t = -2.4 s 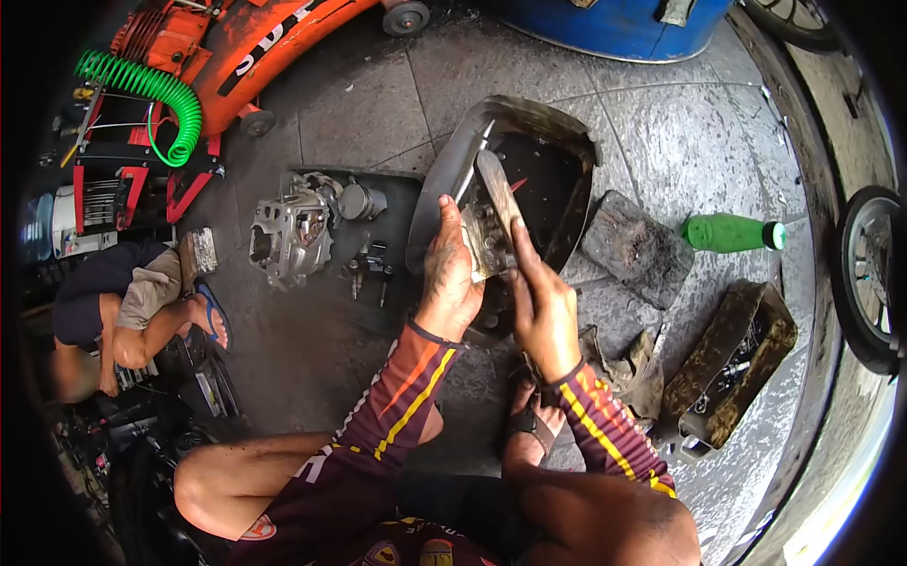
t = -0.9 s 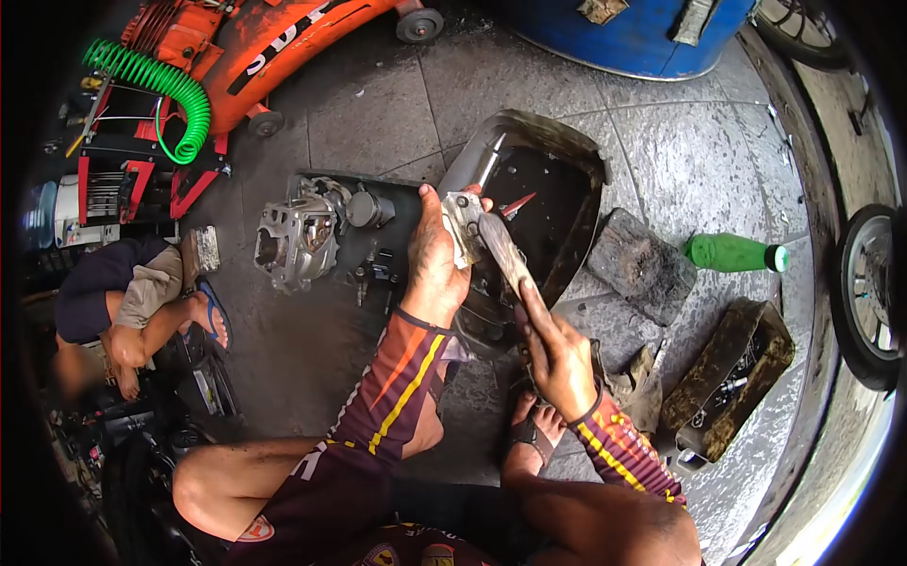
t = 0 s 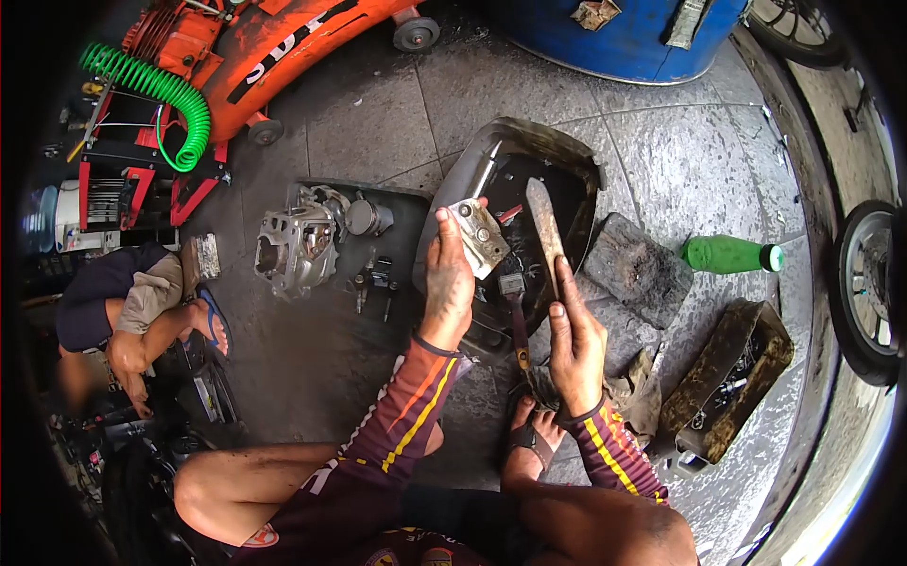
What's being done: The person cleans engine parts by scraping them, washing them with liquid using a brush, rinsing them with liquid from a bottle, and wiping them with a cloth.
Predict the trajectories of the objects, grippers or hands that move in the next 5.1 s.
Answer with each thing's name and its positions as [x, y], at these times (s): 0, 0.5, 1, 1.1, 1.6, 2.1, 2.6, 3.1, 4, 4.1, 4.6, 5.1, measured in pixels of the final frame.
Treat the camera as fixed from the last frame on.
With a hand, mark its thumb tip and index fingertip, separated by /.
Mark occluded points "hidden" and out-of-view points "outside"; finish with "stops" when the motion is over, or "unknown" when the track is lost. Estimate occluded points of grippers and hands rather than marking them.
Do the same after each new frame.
small silver metal engine cover: [479, 238] [504, 255] [499, 264] [492, 257] [498, 259] [474, 224] [505, 261] [512, 233] [469, 232] [476, 238] [526, 260] [519, 268]
wooden-handled wire brush: [551, 248] [526, 229] [521, 237] [518, 237] [528, 242] [535, 270] [550, 217] [557, 190] [513, 247] [516, 243] [574, 204] [553, 219]
left hand: [439, 207]/[482, 203] [483, 237]/[497, 250] [482, 245]/[493, 263] [471, 239]/[485, 256] [479, 235]/[486, 253] [447, 206]/[467, 221] [483, 236]/[499, 248] [503, 246]/[513, 237] [468, 235]/[480, 234] [467, 242]/[479, 241] [503, 268]/[522, 246] [505, 254]/[522, 259]
right hand: [557, 306]/[565, 259] [531, 289]/[538, 238] [536, 298]/[534, 249] [538, 300]/[536, 249] [541, 304]/[541, 254] [546, 321]/[546, 275] [538, 273]/[554, 243] [552, 234]/[561, 216] [531, 303]/[538, 256] [530, 300]/[537, 252] [570, 254]/[560, 256] [551, 267]/[557, 246]

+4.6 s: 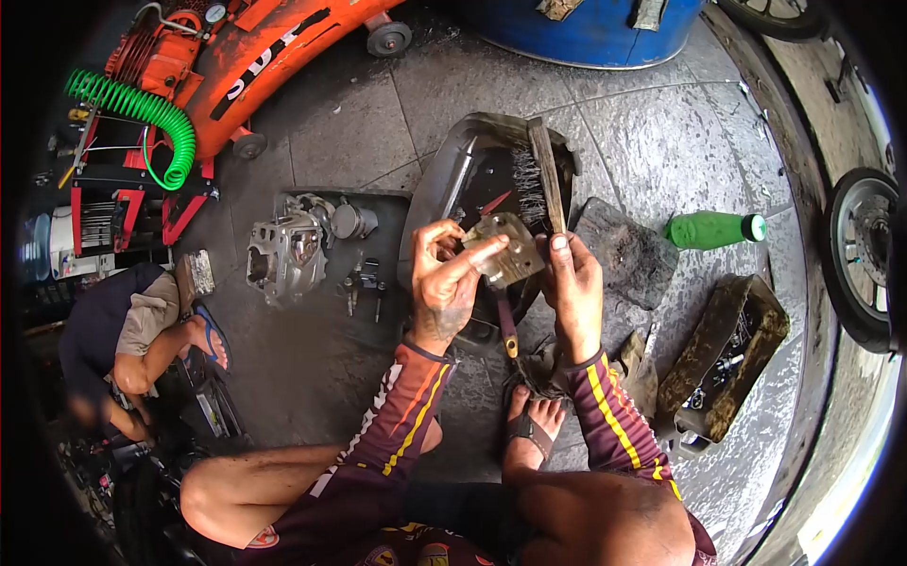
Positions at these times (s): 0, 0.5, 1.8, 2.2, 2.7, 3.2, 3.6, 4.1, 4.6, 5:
small silver metal engine cover: [505, 249] [499, 258] [475, 248] [484, 262] [457, 241] [451, 230] [449, 231] [436, 244] [432, 252] [434, 252]
wooden-handled wire brush: [548, 191] [528, 207] [505, 231] [512, 208] [528, 205] [636, 251] [607, 279] [597, 276] stops
paintbrush with maroon and yellow handle: [506, 318] [506, 318] [506, 318] [506, 318] [506, 318] [506, 318] [506, 318] [506, 303] [505, 268] [478, 289]
left hand: [482, 258]/[498, 234] [483, 244]/[501, 249] [454, 231]/[469, 243] [462, 242]/[482, 247] [433, 225]/[456, 228] [425, 224]/[447, 218] [455, 230]/[453, 206] [393, 217]/[433, 199] [399, 224]/[440, 218] [401, 221]/[443, 218]
right hand: [547, 240]/[539, 243] [530, 254]/[535, 233] [525, 278]/[526, 232] [523, 265]/[525, 218] [539, 269]/[542, 222] [617, 309]/[643, 269] [616, 330]/[639, 291] [525, 346]/[511, 324] [532, 303]/[523, 287] [511, 329]/[495, 308]

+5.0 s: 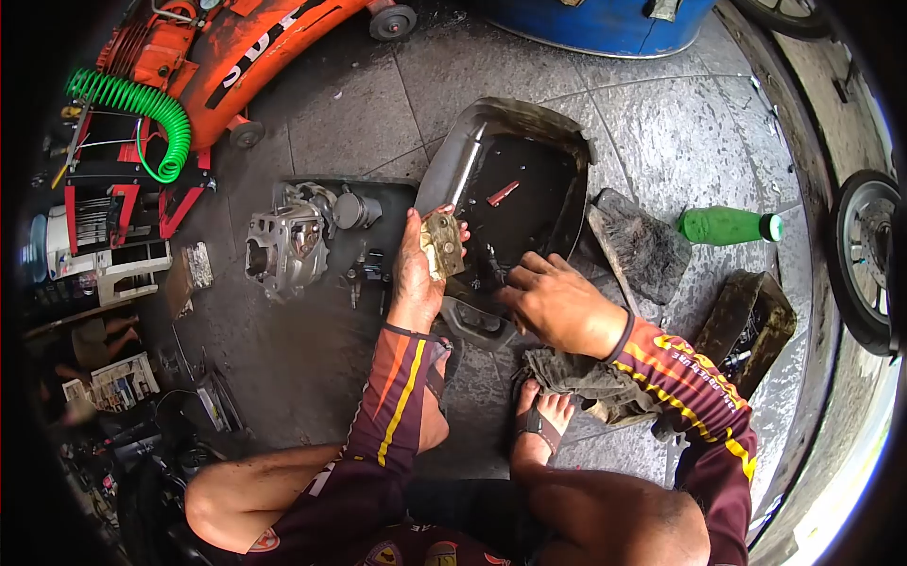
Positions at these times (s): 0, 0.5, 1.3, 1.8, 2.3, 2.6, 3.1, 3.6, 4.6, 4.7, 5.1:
small silver metal engine cover: [442, 243] [472, 245] [457, 232] [463, 231] [470, 245] [472, 248] [475, 239] [473, 240] [457, 226] [464, 227] [476, 243]
paintbrush with maroon and yellow handle: [499, 289] [518, 248] [525, 254] [545, 239] [549, 219] [554, 213] [532, 231] [538, 223] [552, 228] [529, 244] [554, 218]
left hand: [408, 211]/[451, 207] [430, 204]/[490, 211] [425, 189]/[475, 198] [411, 198]/[471, 193] [419, 207]/[485, 210] [423, 208]/[487, 215] [427, 199]/[487, 199] [440, 199]/[489, 210] [410, 196]/[454, 180] [398, 208]/[467, 184] [406, 209]/[491, 196]
right hand: [523, 325]/[506, 302] [503, 254]/[503, 251] [524, 260]/[524, 251] [531, 237]/[531, 237] [532, 222]/[533, 219] [538, 210]/[535, 212] [519, 233]/[520, 229] [522, 235]/[522, 224] [539, 231]/[538, 227] [510, 249]/[508, 246] [539, 215]/[538, 209]

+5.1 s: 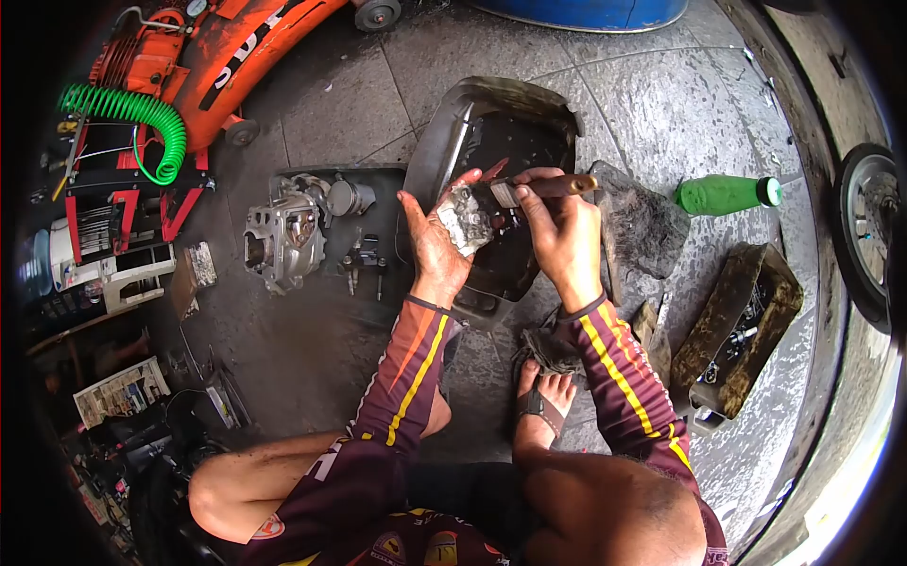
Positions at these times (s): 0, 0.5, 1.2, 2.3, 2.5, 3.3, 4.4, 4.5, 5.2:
small silver metal engine cover: [465, 221] [475, 226] [443, 215] [461, 229] [449, 222] [441, 212] [444, 224] [441, 221] [458, 223]
paintbrush with maroon and yellow handle: [539, 188] [554, 188] [512, 204] [528, 196] [523, 204] [510, 214] [511, 205] [505, 212] [522, 199]
left hand: [393, 190]/[478, 173] [436, 187]/[481, 192] [399, 181]/[454, 165] [415, 182]/[484, 187] [399, 181]/[465, 175] [381, 186]/[447, 169] [400, 190]/[454, 177] [398, 187]/[451, 173] [402, 183]/[477, 179]
right hand: [524, 186]/[523, 181] [536, 191]/[537, 188] [509, 214]/[513, 203] [504, 195]/[503, 196] [506, 216]/[511, 209] [501, 219]/[503, 217] [509, 213]/[512, 203] [507, 227]/[509, 217] [509, 197]/[507, 192]

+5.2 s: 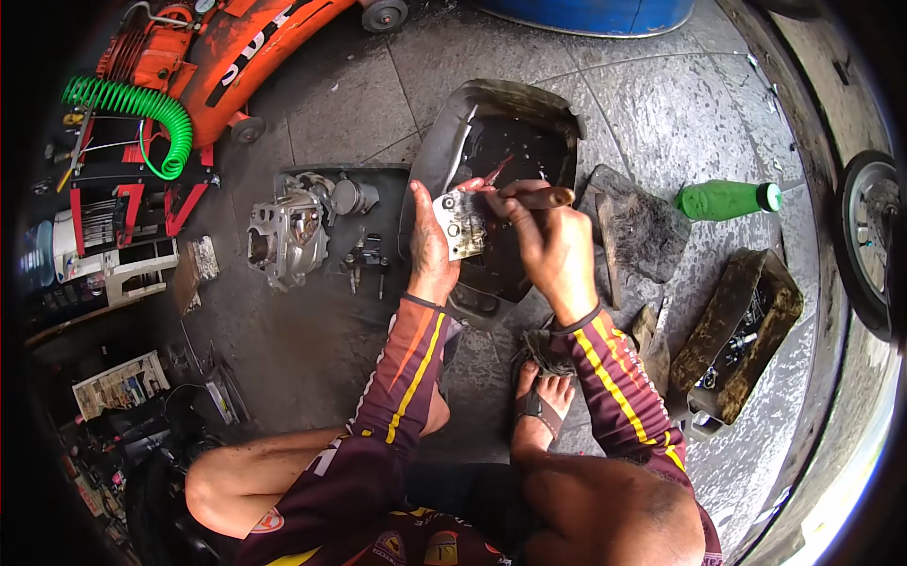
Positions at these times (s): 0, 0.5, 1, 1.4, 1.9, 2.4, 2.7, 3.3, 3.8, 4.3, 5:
small silver metal engine cover: [461, 224] [452, 212] [475, 225] [468, 219] [466, 225] [452, 185] [463, 184] [471, 177] [481, 191] [472, 184] [460, 182]
paintbrush with maroon and yellow handle: [524, 201] [499, 225] [522, 211] [527, 205] [530, 206] [514, 287] stops
green plastic bottle: [726, 201] [726, 201] [726, 201] [726, 201] [726, 201] [726, 201] [726, 201] [658, 138] [597, 189] [615, 195] [607, 220]
left hand: [406, 183]/[480, 181] [395, 183]/[470, 175] [430, 185]/[474, 183] [419, 179]/[481, 169] [427, 180]/[485, 178] [447, 160]/[461, 134] [426, 144]/[479, 132] [415, 140]/[489, 132] [438, 142]/[507, 155] [432, 141]/[499, 147] [426, 153]/[479, 141]
right hand: [511, 199]/[509, 193] [486, 236]/[488, 233] [507, 216]/[509, 206] [509, 209]/[509, 205] [507, 214]/[505, 207] [549, 286]/[528, 255] [718, 240]/[757, 233] [696, 211]/[723, 139] [668, 231]/[670, 171] [684, 231]/[693, 179] [672, 263]/[679, 210]

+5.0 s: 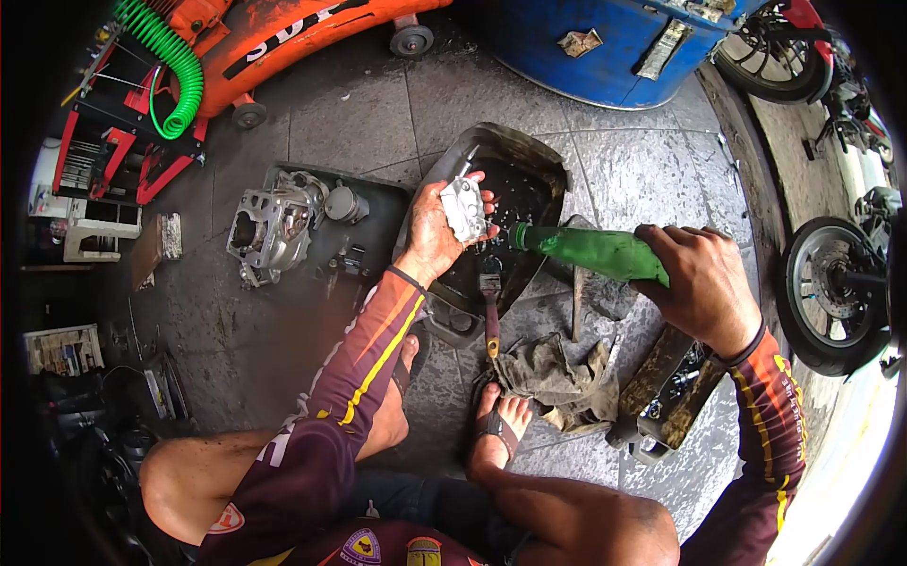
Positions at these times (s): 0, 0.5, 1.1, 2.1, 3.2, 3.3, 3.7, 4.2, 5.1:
small silver metal engine cover: [463, 208] [486, 209] [493, 211] [489, 208] [486, 200] [481, 202] [492, 211] [521, 200] [577, 289]
green plastic bottle: [595, 250] [610, 243] [608, 234] [609, 245] [722, 241] [714, 240] [695, 251] stops
dirty grey-brown cloth: [558, 379] [558, 379] [558, 379] [558, 379] [558, 379] [558, 379] [558, 379] [550, 372] [604, 318]
left hand: [441, 176]/[485, 176] [479, 189]/[490, 183] [483, 196]/[506, 190] [473, 182]/[505, 189] [452, 146]/[532, 171] [456, 151]/[517, 177] [486, 182]/[512, 189] [543, 223]/[519, 158] [605, 299]/[581, 265]
right hand: [641, 286]/[651, 247] [656, 276]/[664, 236] [659, 265]/[667, 230] [657, 278]/[666, 242] [686, 261]/[713, 243] [682, 250]/[710, 242] [664, 255]/[698, 250] [560, 372]/[575, 355] [583, 341]/[610, 302]

